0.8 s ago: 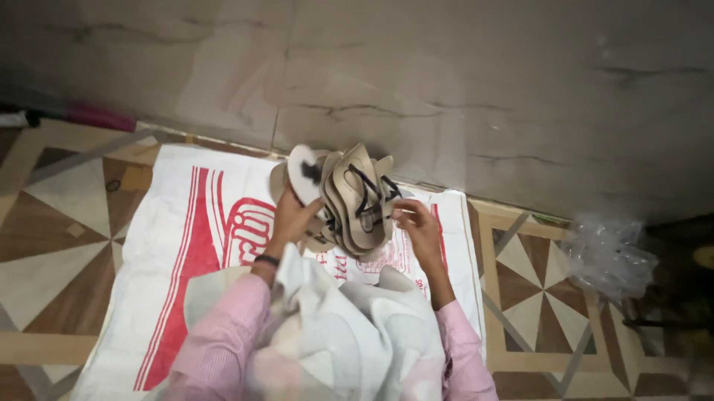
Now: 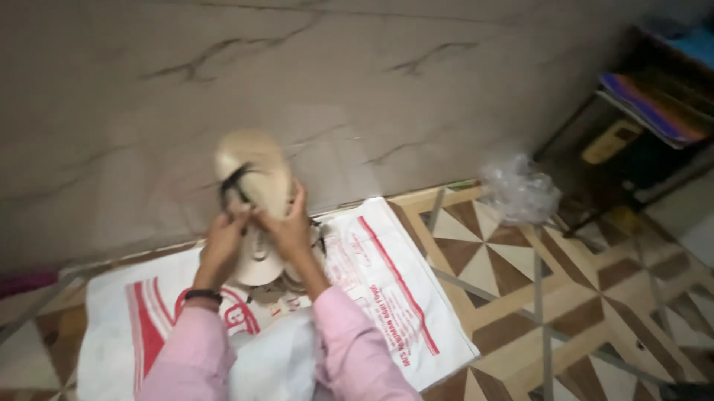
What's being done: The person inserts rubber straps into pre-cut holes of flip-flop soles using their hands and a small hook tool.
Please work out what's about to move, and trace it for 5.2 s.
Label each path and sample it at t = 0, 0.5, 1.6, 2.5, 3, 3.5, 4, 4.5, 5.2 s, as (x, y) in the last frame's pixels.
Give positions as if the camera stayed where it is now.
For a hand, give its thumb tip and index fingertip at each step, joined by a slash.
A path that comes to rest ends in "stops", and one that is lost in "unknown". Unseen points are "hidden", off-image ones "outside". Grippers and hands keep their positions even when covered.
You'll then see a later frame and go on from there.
beige flip-flop with black strap: (255, 203) (246, 206) (240, 201) (242, 201) (216, 179) (268, 228) (274, 230) (270, 225) (270, 225)
left hand: (247, 210)/(245, 224) (240, 223)/(237, 211) (253, 223)/(240, 201) (235, 204)/(238, 216) (222, 195)/(227, 191) (261, 222)/(244, 210) (260, 237)/(250, 216) (243, 235)/(197, 195) (239, 224)/(228, 207)
right hand: (256, 211)/(288, 184) (267, 214)/(271, 212) (273, 199)/(270, 200) (271, 200)/(267, 199) (253, 209)/(252, 204) (304, 232)/(317, 225) (290, 226)/(294, 225) (237, 238)/(244, 240) (248, 226)/(248, 225)

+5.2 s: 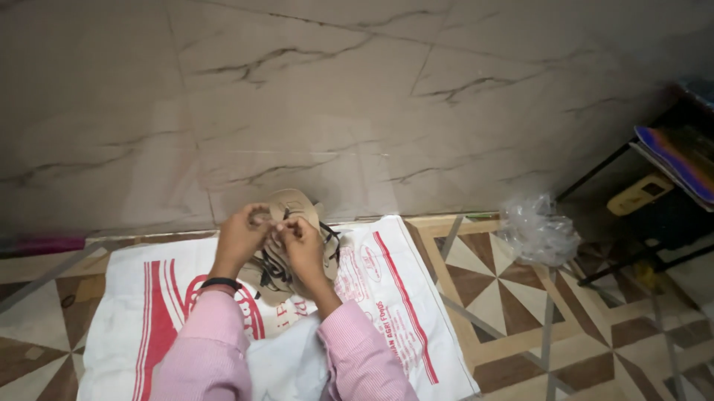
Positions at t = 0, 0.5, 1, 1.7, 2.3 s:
left hand: (271, 223)/(262, 205) (269, 210)/(247, 200) (246, 197)/(241, 194) (239, 195)/(239, 185) (236, 193)/(239, 184)

